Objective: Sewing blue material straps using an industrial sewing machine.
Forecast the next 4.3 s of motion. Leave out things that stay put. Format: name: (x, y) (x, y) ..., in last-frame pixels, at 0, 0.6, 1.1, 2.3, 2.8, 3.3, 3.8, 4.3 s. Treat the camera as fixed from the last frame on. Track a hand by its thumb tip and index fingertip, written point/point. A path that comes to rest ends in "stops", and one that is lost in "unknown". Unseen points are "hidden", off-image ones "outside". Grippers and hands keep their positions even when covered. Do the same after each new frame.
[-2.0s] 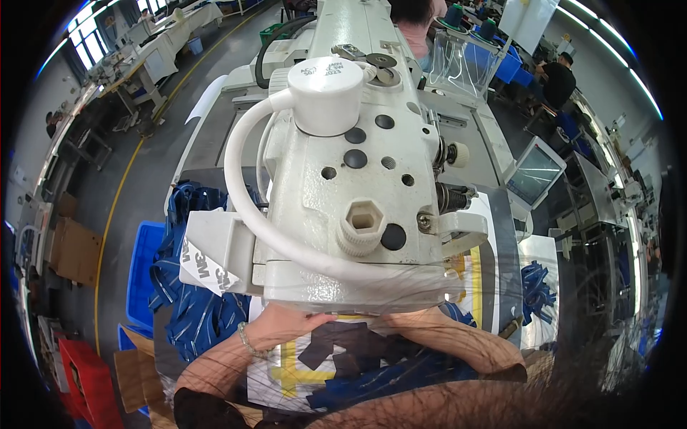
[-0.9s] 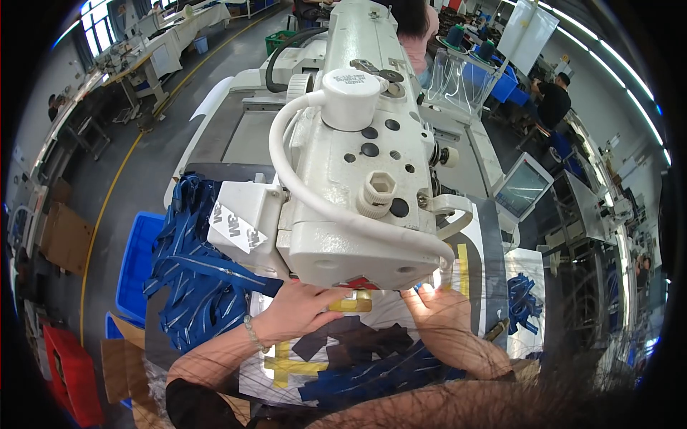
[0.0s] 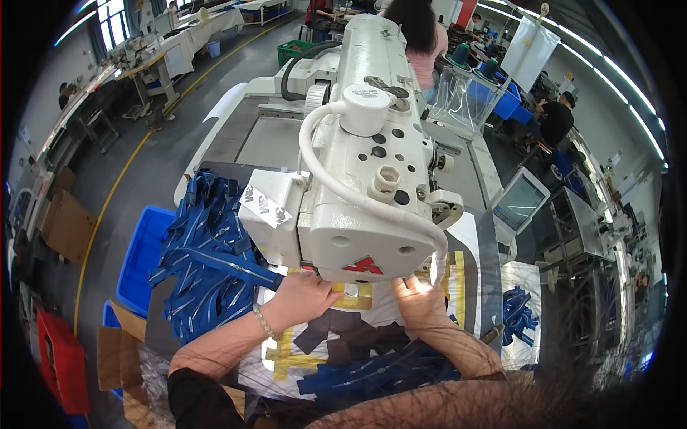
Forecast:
left hand: (337, 297)/(327, 288) (335, 302)/(322, 288) (338, 305)/(332, 281) (342, 353)/(374, 328) (345, 337)/(365, 299) (341, 327)/(359, 287) (337, 325)/(359, 286) (339, 321)/(359, 285)
right hand: (403, 289)/(397, 273) (397, 306)/(389, 298) (395, 300)/(392, 297) (367, 394)/(346, 385) (346, 372)/(332, 360) (343, 369)/(326, 358) (351, 348)/(357, 326) (344, 363)/(349, 347)

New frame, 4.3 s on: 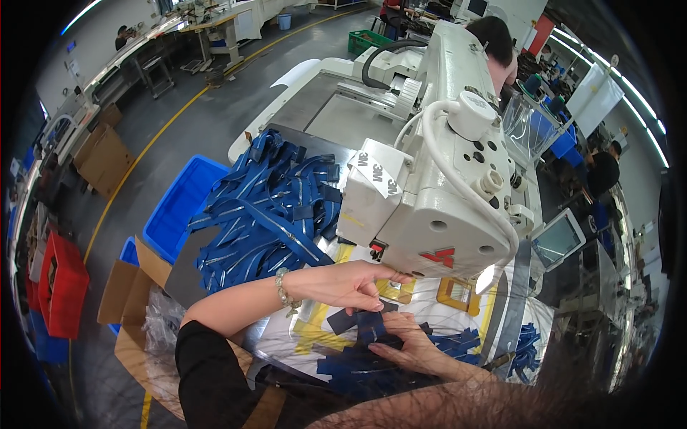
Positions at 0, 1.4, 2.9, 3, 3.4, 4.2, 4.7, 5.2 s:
small dark fabric tab: hidden hidden (381, 311) (383, 312) (388, 311) (383, 325) (381, 311) (379, 317)
blue zipper strap: (371, 331) (300, 319) hidden hidden hidden hidden hidden hidden
left hand: (381, 308)/(406, 278) (317, 234)/(334, 216) (362, 316)/(367, 292) (369, 318)/(374, 295) (385, 324)/(397, 303) (368, 345)/(379, 333) (378, 320)/(374, 310) (375, 314)/(367, 310)
right hand: (369, 351)/(378, 336) (335, 347)/(308, 274) (431, 314)/(416, 303) (422, 317)/(411, 306) (392, 328)/(394, 326) (391, 336)/(394, 336) (386, 326)/(390, 326) (381, 332)/(389, 324)

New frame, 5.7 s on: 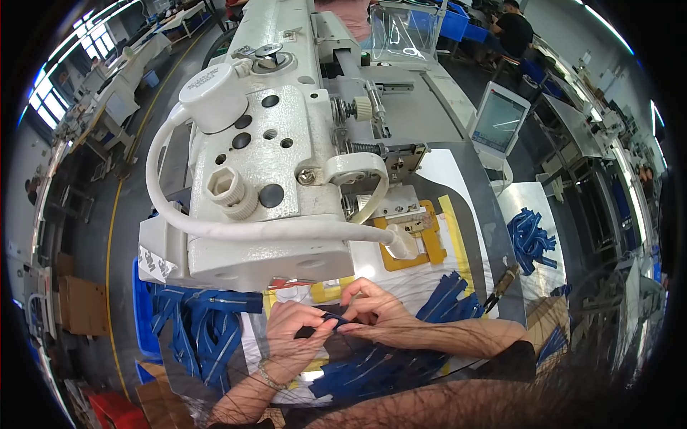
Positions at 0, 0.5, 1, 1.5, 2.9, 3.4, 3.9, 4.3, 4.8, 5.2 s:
small dark fabric tab: (335, 321) (335, 318) (334, 319) (334, 318) (338, 309) (337, 311) (337, 311) (333, 309) (334, 277) (333, 274)
blue zipper strap with dark end tab: (217, 300) (217, 300) (217, 300) (217, 300) (217, 300) (217, 300) (217, 300) (217, 300) (210, 277) (193, 262)
left hand: (334, 322)/(324, 325) (338, 325)/(323, 317) (334, 326)/(325, 322) (339, 328)/(325, 322) (341, 325)/(334, 321) (337, 321)/(330, 314) (339, 321)/(332, 317) (333, 321)/(325, 318) (259, 291)/(254, 274) (223, 272)/(220, 264)

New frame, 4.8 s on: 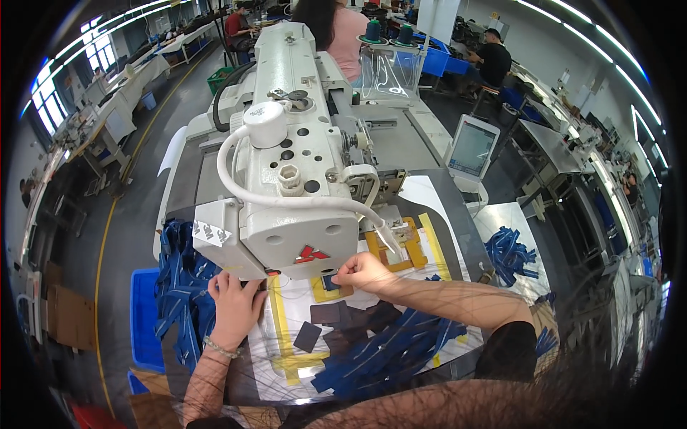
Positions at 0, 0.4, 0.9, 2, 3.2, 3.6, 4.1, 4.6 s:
blue zipper strap with dark end tab: (220, 282) (206, 267) hidden hidden hidden hidden hidden hidden
left hand: (264, 297)/(261, 280) (234, 277)/(232, 269) (331, 326)/(322, 289) (317, 319)/(313, 290) (310, 313)/(308, 293) (312, 310)/(309, 292) stops
right hand: (332, 279)/(339, 283) (330, 277)/(338, 281) (330, 278)/(338, 282) (367, 296)/(345, 285) (366, 301)/(343, 292) (388, 346)/(363, 325) (380, 372)/(359, 349) (381, 363)/(382, 353)

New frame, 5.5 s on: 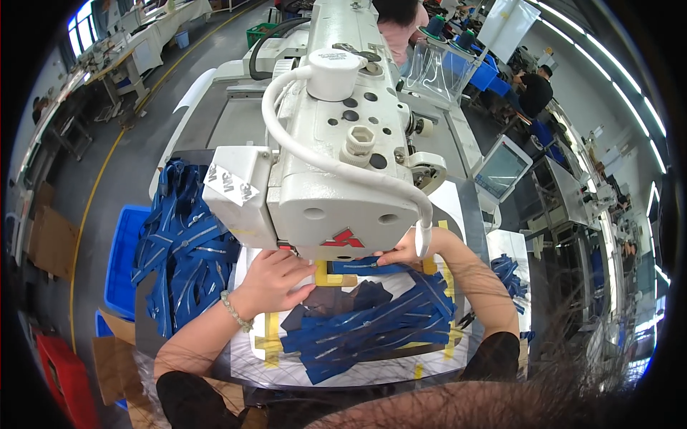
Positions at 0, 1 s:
blue zipper strap: (376, 264) (359, 269)

